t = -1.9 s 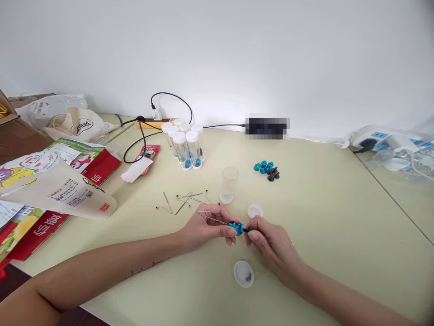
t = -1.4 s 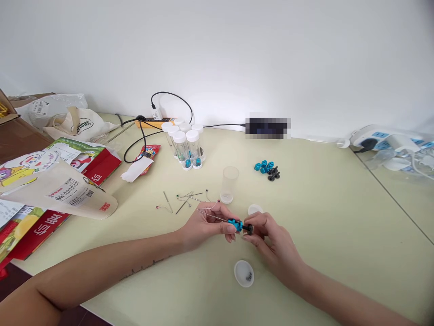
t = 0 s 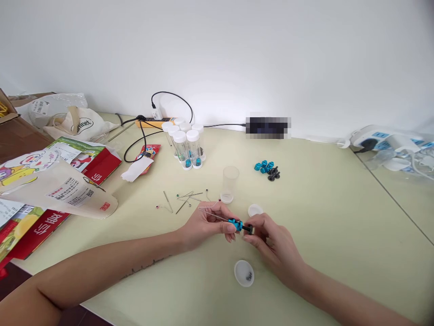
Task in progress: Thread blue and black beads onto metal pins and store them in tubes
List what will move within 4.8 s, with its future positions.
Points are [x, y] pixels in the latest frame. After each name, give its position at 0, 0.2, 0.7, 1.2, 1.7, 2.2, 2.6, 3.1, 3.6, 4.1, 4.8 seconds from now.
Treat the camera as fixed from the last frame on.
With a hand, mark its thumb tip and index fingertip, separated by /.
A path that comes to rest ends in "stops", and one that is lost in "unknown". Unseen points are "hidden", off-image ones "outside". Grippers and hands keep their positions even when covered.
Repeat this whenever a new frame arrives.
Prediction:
right hand: [248, 231]/[247, 233] [248, 230]/[248, 234] [249, 232]/[248, 233] [249, 231]/[248, 236] [247, 232]/[248, 235] [247, 232]/[250, 239] [248, 230]/[249, 236] [266, 233]/[248, 227] [265, 230]/[246, 217] [266, 228]/[246, 217] [267, 231]/[248, 223]

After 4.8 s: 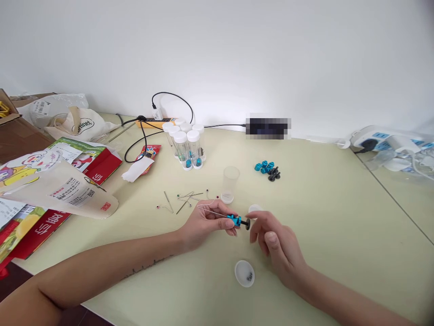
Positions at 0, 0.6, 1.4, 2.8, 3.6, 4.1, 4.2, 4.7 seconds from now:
bent pin with blue bead and black screw base: [235, 221] [234, 217] [234, 217] [234, 211] [241, 230] [239, 228] stops
left hand: [235, 224]/[234, 219] [233, 221]/[232, 216] [233, 221]/[233, 216] [234, 214]/[233, 210] [241, 238]/[240, 229] [243, 232]/[246, 226] [242, 228]/[247, 226] [240, 237]/[249, 226]
right hand: [267, 231]/[248, 223] [270, 236]/[245, 217] [269, 238]/[245, 214] [263, 240]/[248, 233] [248, 236]/[244, 241] [243, 236]/[250, 247] [245, 237]/[252, 248] [273, 203]/[264, 208]

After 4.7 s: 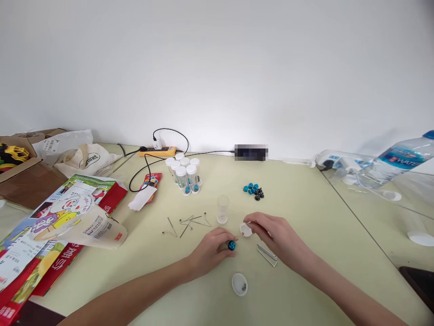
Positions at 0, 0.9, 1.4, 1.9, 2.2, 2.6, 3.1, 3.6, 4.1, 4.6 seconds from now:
bent pin with blue bead and black screw base: [231, 244] [234, 246] [236, 245] [235, 244] [241, 228] [246, 215] [236, 220] [227, 222] [217, 226] [218, 231]
clear plastic tube: [222, 209] [222, 209] [222, 209] [222, 209] [222, 209] [222, 223] [220, 223] [224, 223] [226, 223] [228, 225]
left hand: [233, 253]/[240, 242] [217, 226]/[214, 213] [232, 247]/[235, 235] [235, 252]/[243, 246] [220, 221]/[213, 206] [228, 228]/[230, 215] [222, 225]/[223, 213] [221, 228]/[224, 216] [223, 231]/[224, 217] [228, 235]/[227, 219]
right hand: [253, 223]/[247, 227] [254, 226]/[244, 227] [238, 236]/[241, 248] [246, 220]/[241, 227] [260, 211]/[254, 219] [281, 214]/[271, 212] [262, 218]/[252, 217] [253, 221]/[243, 224] [259, 223]/[237, 222] [251, 230]/[253, 227]

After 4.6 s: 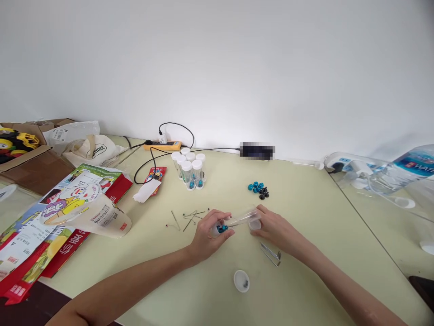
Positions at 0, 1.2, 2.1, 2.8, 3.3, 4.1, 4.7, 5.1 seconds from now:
bent pin with blue bead and black screw base: [222, 227] [222, 228] [221, 229] [194, 193] stops
clear plastic tube: [233, 222] [236, 223] [235, 223] [193, 186] [197, 184] [191, 182] stops
white tube cap: [255, 224] [261, 217] [259, 216] [190, 173] [195, 172] [189, 171] stops
bunch of black screw bases: [264, 193] [264, 193] [264, 193] [264, 193] [264, 193] [264, 193] [263, 195] [255, 200]
left hand: [232, 232]/[232, 216] [233, 233]/[234, 216] [232, 234]/[233, 216] [204, 192]/[199, 187] [201, 192]/[192, 190] [200, 195]/[193, 196] [236, 305]/[260, 263] unknown
right hand: [255, 229]/[257, 226] [260, 224]/[256, 212] [257, 223]/[252, 210] [264, 215]/[257, 194] [264, 219]/[255, 199] [294, 188]/[288, 182] [265, 202]/[260, 188] [260, 206]/[254, 194]

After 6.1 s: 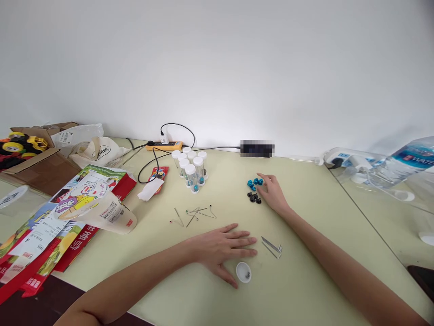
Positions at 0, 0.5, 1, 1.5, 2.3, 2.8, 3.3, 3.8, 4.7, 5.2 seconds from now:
blue metal bead: hidden hidden hidden hidden hidden [258, 185] [252, 188] [234, 217] stops
left hand: [240, 288]/[260, 255] [240, 286]/[259, 254] [241, 287]/[260, 255] [240, 286]/[259, 254] [241, 286]/[260, 255] [241, 286]/[260, 255] [239, 286]/[257, 257] [236, 291]/[251, 259] [205, 204]/[205, 208] [206, 215]/[205, 219]
right hand: [262, 187]/[259, 177] [256, 189]/[248, 188] [265, 181]/[260, 177] [261, 190]/[262, 182] [252, 188]/[249, 178] [254, 187]/[255, 184] [254, 190]/[250, 188] [241, 217]/[238, 211] [271, 239]/[272, 245] [274, 237]/[273, 245]

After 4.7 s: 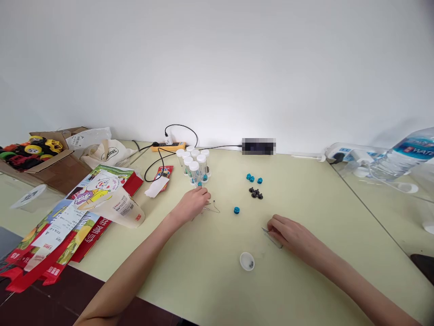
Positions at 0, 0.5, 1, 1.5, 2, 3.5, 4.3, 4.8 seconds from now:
bent metal pin with bead tip: [214, 208] [215, 209] [220, 206] [225, 202] [232, 199] stops
small silver hex key: [266, 231] [264, 229] [263, 228] [260, 227] [259, 228] [255, 253] [248, 259] [248, 257]
left hand: [208, 199]/[208, 203] [209, 209]/[209, 212] [212, 210]/[216, 215] [228, 208]/[227, 208] [235, 204]/[234, 204] [250, 271]/[248, 254] [240, 260]/[247, 254] [240, 259]/[246, 254]
right hand: [272, 229]/[273, 236] [275, 227]/[274, 235] [271, 228]/[273, 234] [271, 229]/[267, 233] [269, 231]/[263, 230] [271, 248]/[259, 250] [269, 261]/[255, 265] [268, 259]/[254, 264]

